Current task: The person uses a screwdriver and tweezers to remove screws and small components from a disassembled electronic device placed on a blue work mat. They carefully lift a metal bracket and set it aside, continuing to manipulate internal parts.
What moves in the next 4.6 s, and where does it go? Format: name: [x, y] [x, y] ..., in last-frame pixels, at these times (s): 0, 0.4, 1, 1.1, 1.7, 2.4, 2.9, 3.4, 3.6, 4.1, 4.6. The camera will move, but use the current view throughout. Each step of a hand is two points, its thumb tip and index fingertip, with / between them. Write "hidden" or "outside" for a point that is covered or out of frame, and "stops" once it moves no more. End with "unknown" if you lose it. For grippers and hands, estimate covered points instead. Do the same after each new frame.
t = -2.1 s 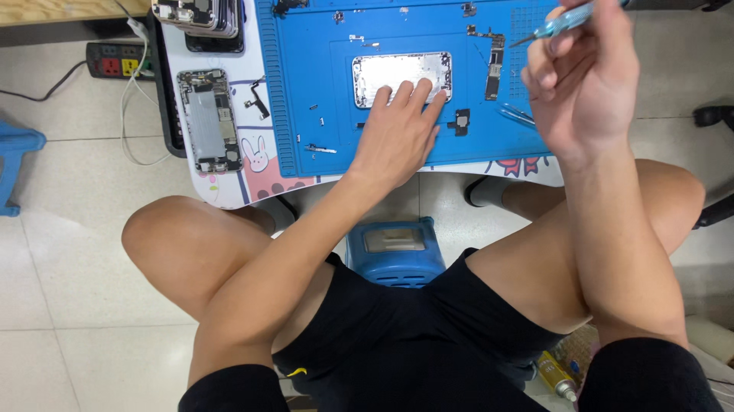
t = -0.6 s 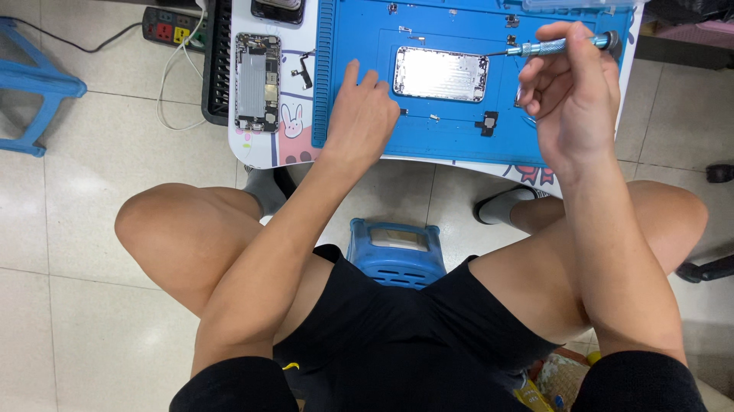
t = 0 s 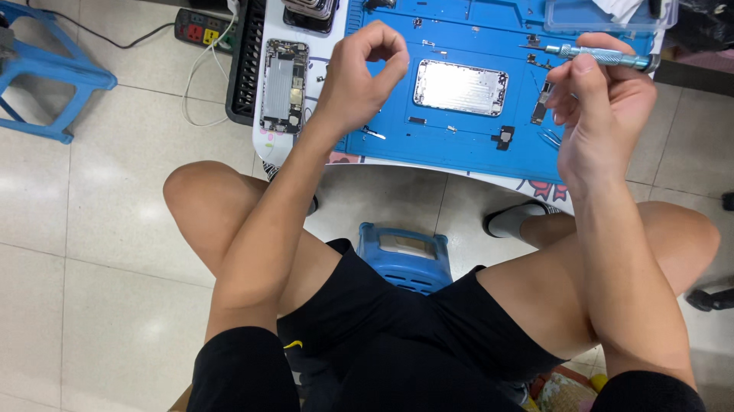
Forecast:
blue precision screwdriver: [591, 55] [584, 71] [567, 77] [573, 75] [566, 69] [563, 70] [576, 74] [531, 98] [525, 99] [517, 100] [515, 101]
left hand: [402, 56]/[401, 66] [447, 40]/[454, 60] [485, 75]/[498, 84] [487, 73]/[500, 82] [486, 79]/[496, 85] [485, 79]/[497, 86] [478, 95]/[478, 93] [467, 119]/[474, 111] [467, 120]/[475, 110] [460, 119]/[474, 109] [458, 119]/[473, 110]
right hand: [580, 55]/[580, 43] [574, 61]/[565, 65] [550, 66]/[544, 71] [558, 62]/[546, 69] [548, 61]/[547, 67] [547, 60]/[546, 65] [562, 63]/[557, 70] [510, 95]/[516, 98] [504, 94]/[511, 98] [501, 97]/[508, 100] [500, 98]/[505, 101]

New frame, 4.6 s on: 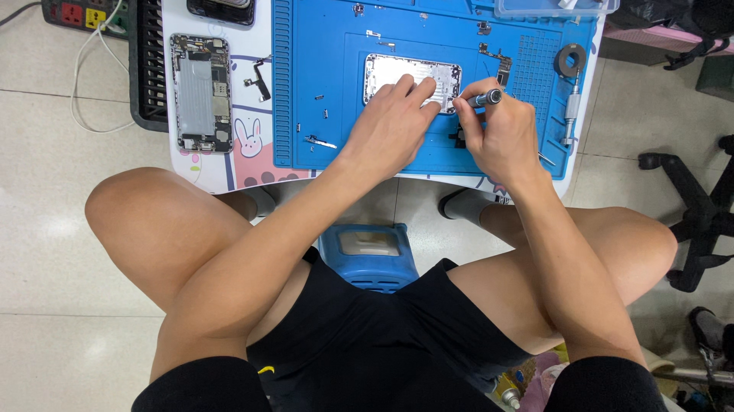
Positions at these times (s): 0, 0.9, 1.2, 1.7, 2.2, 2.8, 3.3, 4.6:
left hand: [417, 122]/[433, 110] [417, 125]/[428, 110] [416, 124]/[429, 109] [415, 127]/[426, 110] [415, 126]/[425, 110] [416, 127]/[428, 109] [425, 129]/[429, 110] [438, 126]/[434, 113]
right hand: [461, 98]/[466, 100] [459, 87]/[471, 77] [465, 84]/[465, 82] [466, 82]/[469, 81] [474, 92]/[469, 85] [468, 88]/[474, 86] [475, 97]/[470, 79] [469, 96]/[463, 77]

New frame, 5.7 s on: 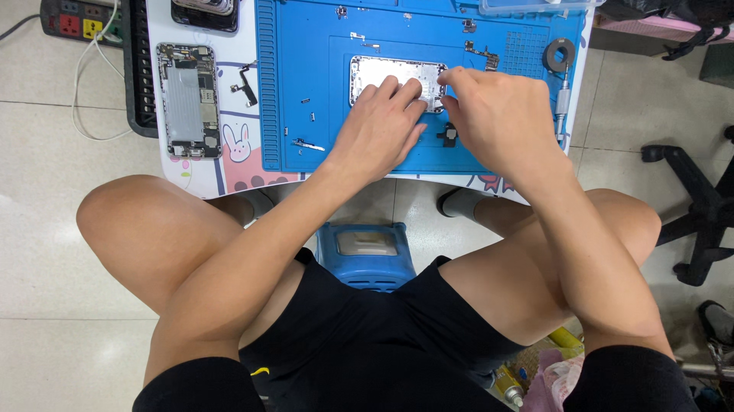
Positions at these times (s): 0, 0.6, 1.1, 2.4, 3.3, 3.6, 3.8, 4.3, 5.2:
blue precision screwdriver: hidden [454, 101] [454, 102] [593, 91] [558, 97] [564, 92] [555, 99] stops
metal tweezers: hidden hidden hidden [518, 140] [518, 140] [518, 140] [515, 136] [509, 126] [380, 149]
left hand: [422, 126]/[417, 106] [424, 126]/[418, 105] [424, 127]/[417, 105] [425, 129]/[432, 110] [435, 127]/[440, 103] [434, 122]/[440, 102] [434, 122]/[439, 102] [399, 91]/[412, 63] [348, 55]/[317, 71]
right hand: [447, 95]/[449, 80] [448, 87]/[454, 87] [450, 87]/[455, 84] [593, 98]/[602, 72] [552, 105]/[564, 86] [554, 100]/[565, 87] [504, 131]/[515, 121] [503, 136]/[505, 135] [372, 147]/[374, 145]

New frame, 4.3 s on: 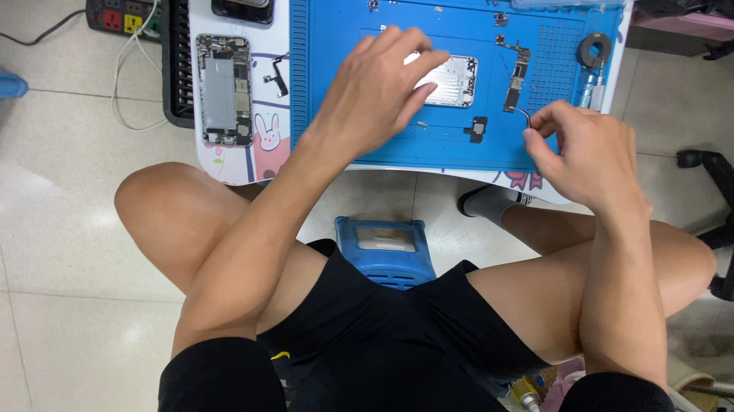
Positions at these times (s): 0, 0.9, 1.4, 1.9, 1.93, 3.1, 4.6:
metal tweezers: [537, 124] [405, 143] [446, 114] [484, 104] [485, 103] [498, 102] [493, 101]
tiny dark metal bracket: hidden [373, 138] [411, 109] [442, 90] [444, 88] [454, 87] [452, 86]
left hand: [427, 84]/[441, 57] [379, 47]/[348, 62] [341, 15]/[331, 36] [418, 67]/[434, 89] [422, 69]/[440, 93] [443, 86]/[468, 95] [441, 88]/[468, 93]
right hand: [531, 133]/[533, 132] [397, 140]/[399, 138] [435, 109]/[437, 111] [477, 98]/[477, 98] [478, 97]/[479, 96] [493, 95]/[488, 90] [482, 94]/[478, 88]

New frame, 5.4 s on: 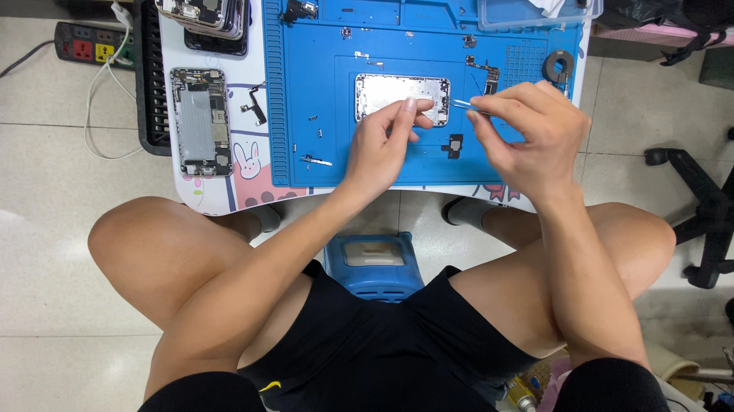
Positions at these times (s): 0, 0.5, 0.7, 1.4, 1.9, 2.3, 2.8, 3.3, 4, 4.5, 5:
left hand: [411, 103]/[431, 108] [425, 127]/[415, 113] [425, 127]/[414, 115] [425, 130]/[414, 115] [431, 135]/[437, 108] [432, 130]/[437, 105] [429, 126]/[438, 105] [427, 129]/[437, 106] [424, 131]/[430, 101] [425, 131]/[435, 107] [424, 129]/[436, 103]
right hand: [474, 101]/[468, 103] [464, 110]/[466, 107] [462, 111]/[466, 108] [461, 111]/[463, 108] [464, 112]/[463, 108] [467, 113]/[465, 107] [473, 109]/[475, 101] [465, 110]/[465, 107] [468, 109]/[466, 107] [465, 105]/[463, 111] [469, 99]/[465, 104]

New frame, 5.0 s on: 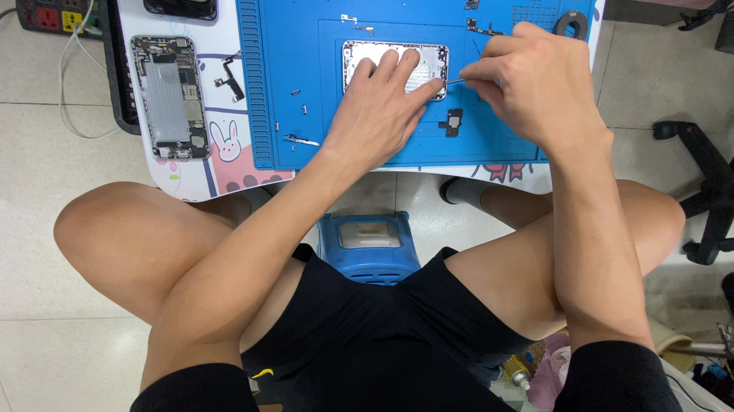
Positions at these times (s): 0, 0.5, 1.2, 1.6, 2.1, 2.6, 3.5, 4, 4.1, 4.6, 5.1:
metal tweezers: [474, 79] [491, 71] [521, 69] [543, 95] [518, 128] [521, 136] [521, 136] [521, 136] [521, 136] [521, 136] hidden
gray precision screwdriver: hidden hidden hidden hidden [578, 82] [578, 82] [576, 81] [598, 70] [621, 68] [472, 147] [434, 148]
left hand: [422, 106]/[436, 77] [428, 106]/[437, 77] [432, 109]/[436, 79] [438, 125]/[440, 77] [431, 116]/[432, 81] [429, 129]/[422, 96] [353, 117]/[350, 115] [346, 120]/[344, 132] [347, 119]/[346, 132] [338, 130]/[344, 149] [345, 134]/[343, 132]
right hand: [472, 71]/[468, 77] [486, 67]/[481, 64] [513, 67]/[512, 61] [531, 92]/[531, 88] [506, 135]/[516, 122] [569, 82]/[582, 89] [582, 96]/[588, 78] [602, 83]/[612, 73] [627, 73]/[628, 67] [488, 144]/[480, 144] [427, 152]/[439, 145]

